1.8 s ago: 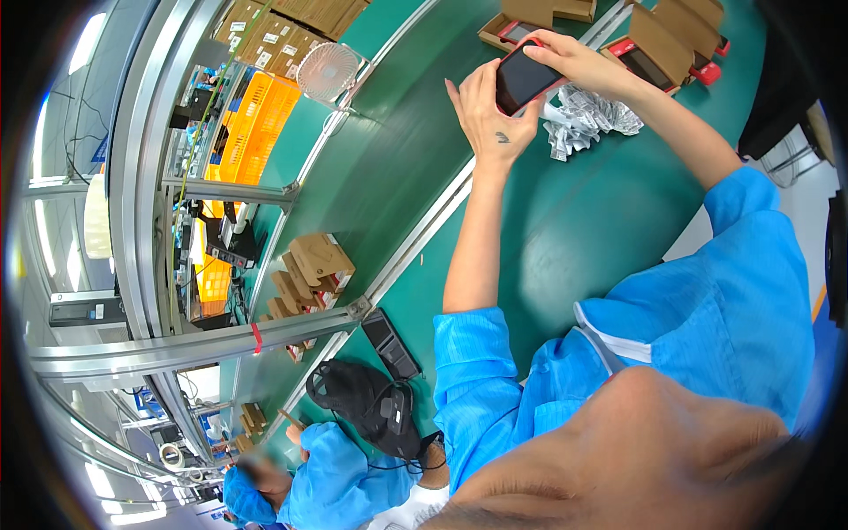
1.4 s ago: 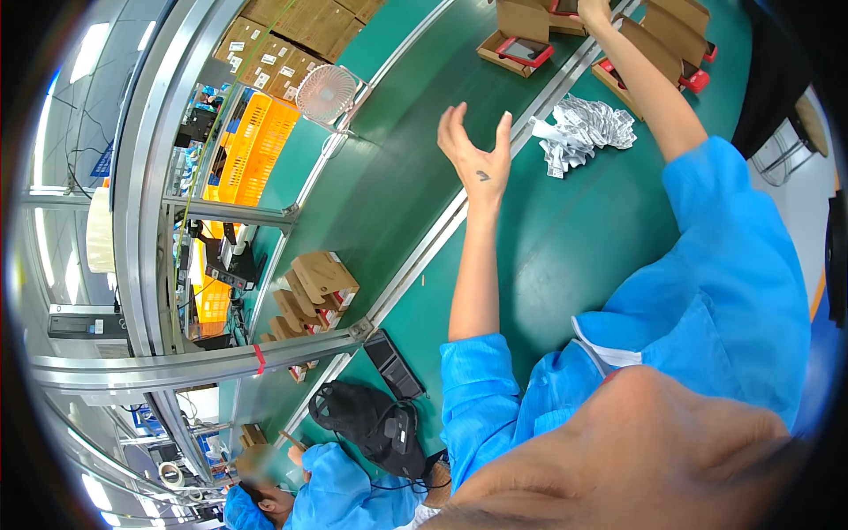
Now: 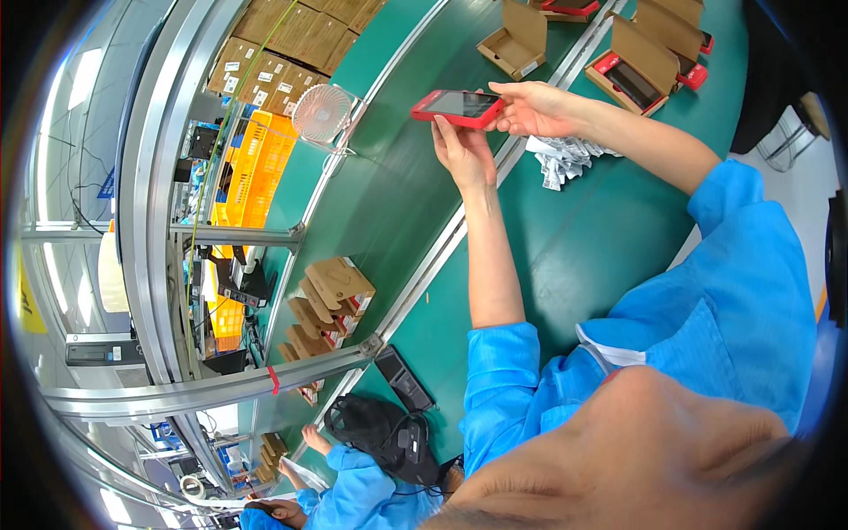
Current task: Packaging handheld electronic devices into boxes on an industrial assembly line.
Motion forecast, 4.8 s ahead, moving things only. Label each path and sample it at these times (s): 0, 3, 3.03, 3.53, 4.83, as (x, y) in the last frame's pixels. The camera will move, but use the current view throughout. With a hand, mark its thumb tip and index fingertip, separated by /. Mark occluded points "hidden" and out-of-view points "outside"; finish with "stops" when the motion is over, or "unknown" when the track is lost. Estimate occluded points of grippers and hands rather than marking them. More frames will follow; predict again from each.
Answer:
red handheld device: (458, 107) (516, 189) stops
red handheld device: hidden (392, 297) (395, 299) (396, 318) (421, 311)
left hand: (437, 119)/(447, 97) (383, 289)/(391, 259) (386, 289)/(395, 261) (401, 283)/(414, 276) (409, 292)/(425, 261)
right hand: (490, 84)/(484, 106) (463, 239)/(458, 229) (462, 240)/(457, 231) (441, 290)/(433, 290) (453, 278)/(455, 292)

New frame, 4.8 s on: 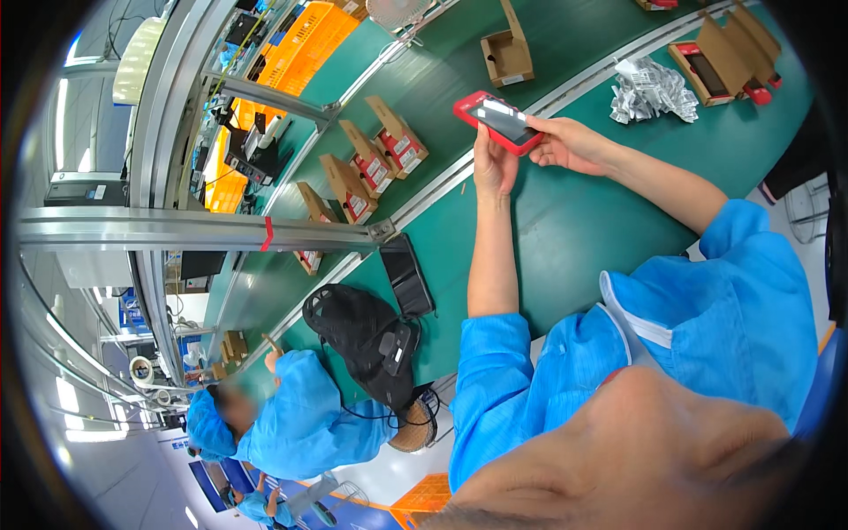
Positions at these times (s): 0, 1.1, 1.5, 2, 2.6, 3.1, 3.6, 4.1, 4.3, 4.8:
red handheld device: (660, 3) outside outside outside outside outside hidden hidden hidden hidden
red handheld device: (500, 122) outside stops
red handheld device: (403, 151) (403, 151) (403, 151) (403, 151) (403, 151) (403, 151) (403, 151) (499, 54) (505, 58) (519, 67)
open cardboard box: (396, 139) (396, 139) (396, 139) (396, 139) (396, 139) (396, 139) (396, 139) (483, 45) (468, 49) (527, 15)
left hand: (472, 125)/(494, 104) (509, 98)/(511, 92) (544, 31)/(546, 29) outside outside (522, 46)/(510, 43) (469, 82)/(444, 81) (479, 92)/(468, 80) (479, 74)/(480, 67) (461, 86)/(481, 76)
right hand: (529, 118)/(523, 137) outside outside outside/(583, 8) outside outside outside (494, 78)/(498, 74) (488, 76)/(483, 67) (531, 19)/(542, 19)

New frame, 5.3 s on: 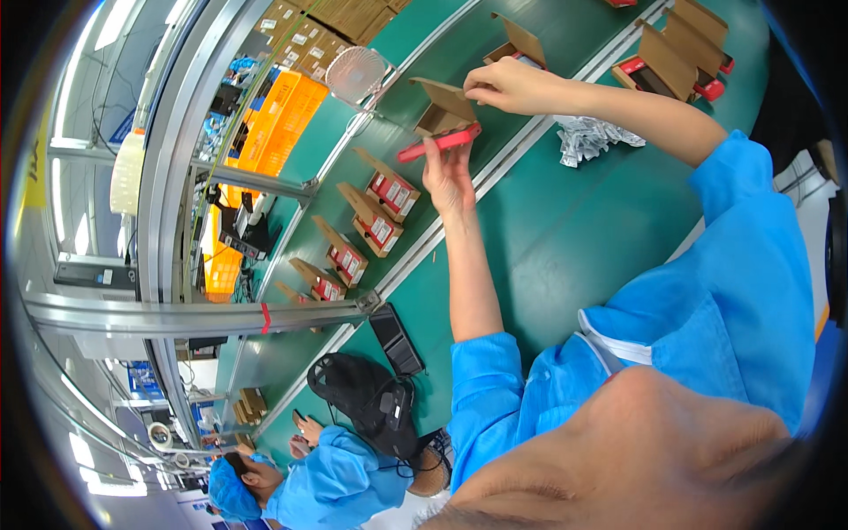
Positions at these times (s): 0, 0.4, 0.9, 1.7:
red handheld device: (439, 143) (439, 149) (439, 145) (470, 118)
left hand: (425, 144)/(441, 133) (430, 144)/(449, 136) (419, 148)/(437, 131) (440, 117)/(455, 102)
right hand: (474, 98)/(474, 95) (485, 145)/(476, 137) (499, 113)/(485, 104) (486, 102)/(489, 91)

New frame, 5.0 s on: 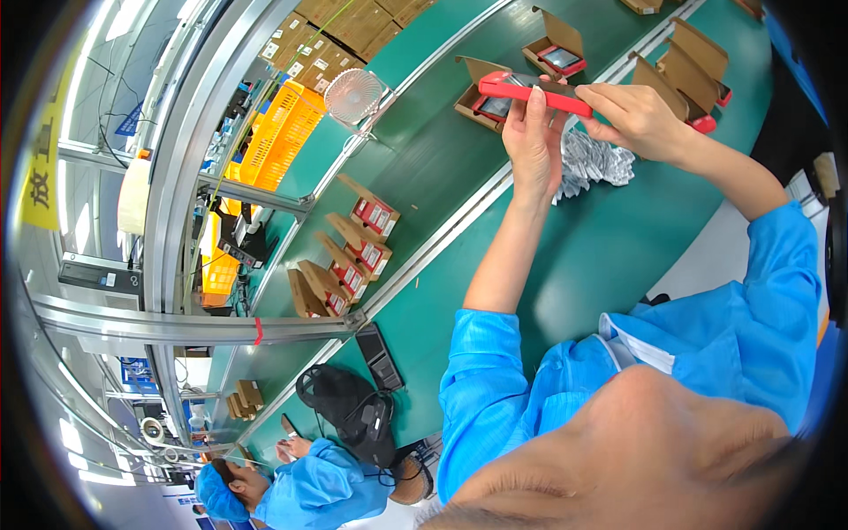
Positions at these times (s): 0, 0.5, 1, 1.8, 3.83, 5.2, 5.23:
red handheld device: (535, 94) (618, 110) outside hidden hidden hidden hidden
red handheld device: (374, 215) (374, 215) (374, 215) (374, 215) (374, 215) (413, 160) (413, 160)
open cardboard box: (368, 207) (368, 207) (368, 207) (368, 207) (368, 207) (408, 148) (407, 148)
left hand: (532, 95)/(535, 79) (615, 118)/(622, 86) outside outside (670, 33)/(659, 41) (420, 184)/(405, 182) (413, 187)/(399, 185)
right hand: (590, 118)/(580, 93) (679, 141)/(657, 149) outside unknown

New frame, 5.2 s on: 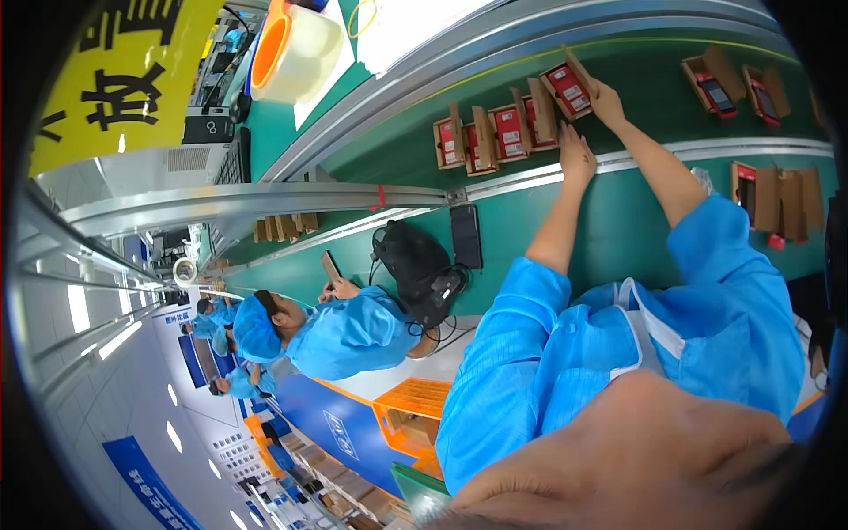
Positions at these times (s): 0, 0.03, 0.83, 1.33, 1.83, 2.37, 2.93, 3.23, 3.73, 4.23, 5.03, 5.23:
red handheld device: (567, 91) (566, 91) (560, 147) (560, 152) (560, 159) (600, 124) (610, 113) stops
open cardboard box: (572, 85) (571, 85) (610, 106) (611, 97) stops
red handheld device: (533, 117) (532, 117) hidden hidden hidden hidden hidden (511, 112) (513, 145) (532, 147) (575, 118) (572, 118)
open cardboard box: (539, 114) (539, 114) (539, 114) (539, 114) (539, 114) (539, 114) (539, 114) (519, 105) (560, 109) stops
left hand: (584, 137)/(571, 124) (578, 136)/(565, 123) (545, 145)/(554, 133) (557, 139)/(566, 139) (569, 140)/(576, 149) (581, 122)/(607, 119) (578, 148)/(585, 145) (514, 144)/(513, 137) (511, 142)/(515, 132) (536, 136)/(546, 139) (559, 112)/(581, 107) (565, 118)/(585, 125)
right hand: (583, 89)/(585, 78) (585, 87)/(588, 77) (621, 119)/(629, 107) (598, 171)/(596, 156) (589, 167)/(585, 163) (691, 169)/(699, 165) (555, 139)/(563, 118) (532, 118)/(535, 109) (587, 115)/(588, 100) (569, 159)/(566, 147) (675, 163)/(679, 162) (672, 182)/(680, 167)

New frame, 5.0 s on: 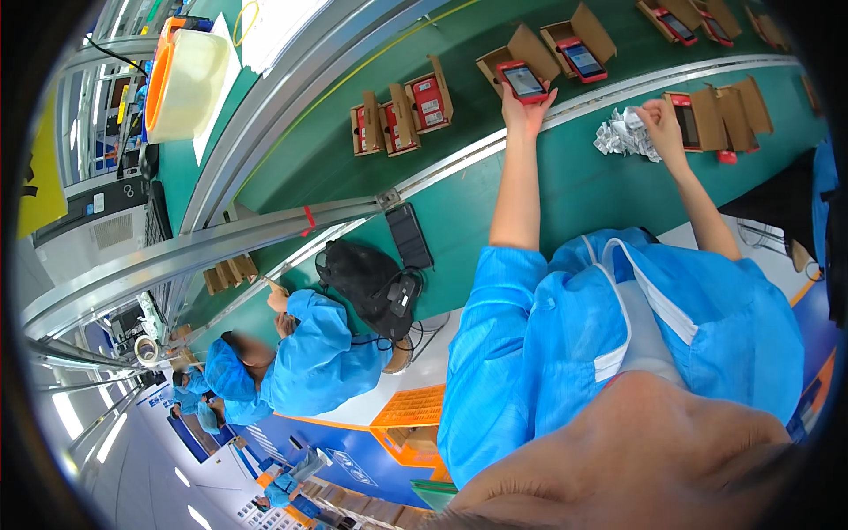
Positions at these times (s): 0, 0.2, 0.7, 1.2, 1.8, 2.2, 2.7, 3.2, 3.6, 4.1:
red handheld device: (428, 102) (428, 102) (428, 102) (443, 125) (451, 105) (424, 130) (416, 142) (429, 141) (463, 135) (458, 140)
open cardboard box: (431, 98) (431, 98) (441, 97) (445, 112) (465, 93) (438, 118) (415, 126) (470, 93) stops
open cardboard box with red device: (399, 122) (399, 122) (399, 122) (399, 122) (399, 122) (374, 129) stops
left hand: (503, 80)/(525, 71) (510, 85)/(531, 90) (449, 131)/(446, 126) (450, 118)/(451, 108) (472, 99)/(469, 93) (401, 88)/(398, 86) (440, 128)/(439, 116) (433, 135)/(447, 121) (475, 117)/(484, 122) (473, 118)/(472, 132)
right hand: (639, 110)/(642, 108) (636, 130)/(643, 113) (453, 101)/(466, 93) (482, 131)/(466, 109) (484, 97)/(488, 94) (473, 110)/(475, 108) (461, 131)/(441, 114) (528, 126)/(526, 115) (512, 133)/(504, 123) (509, 135)/(498, 129)

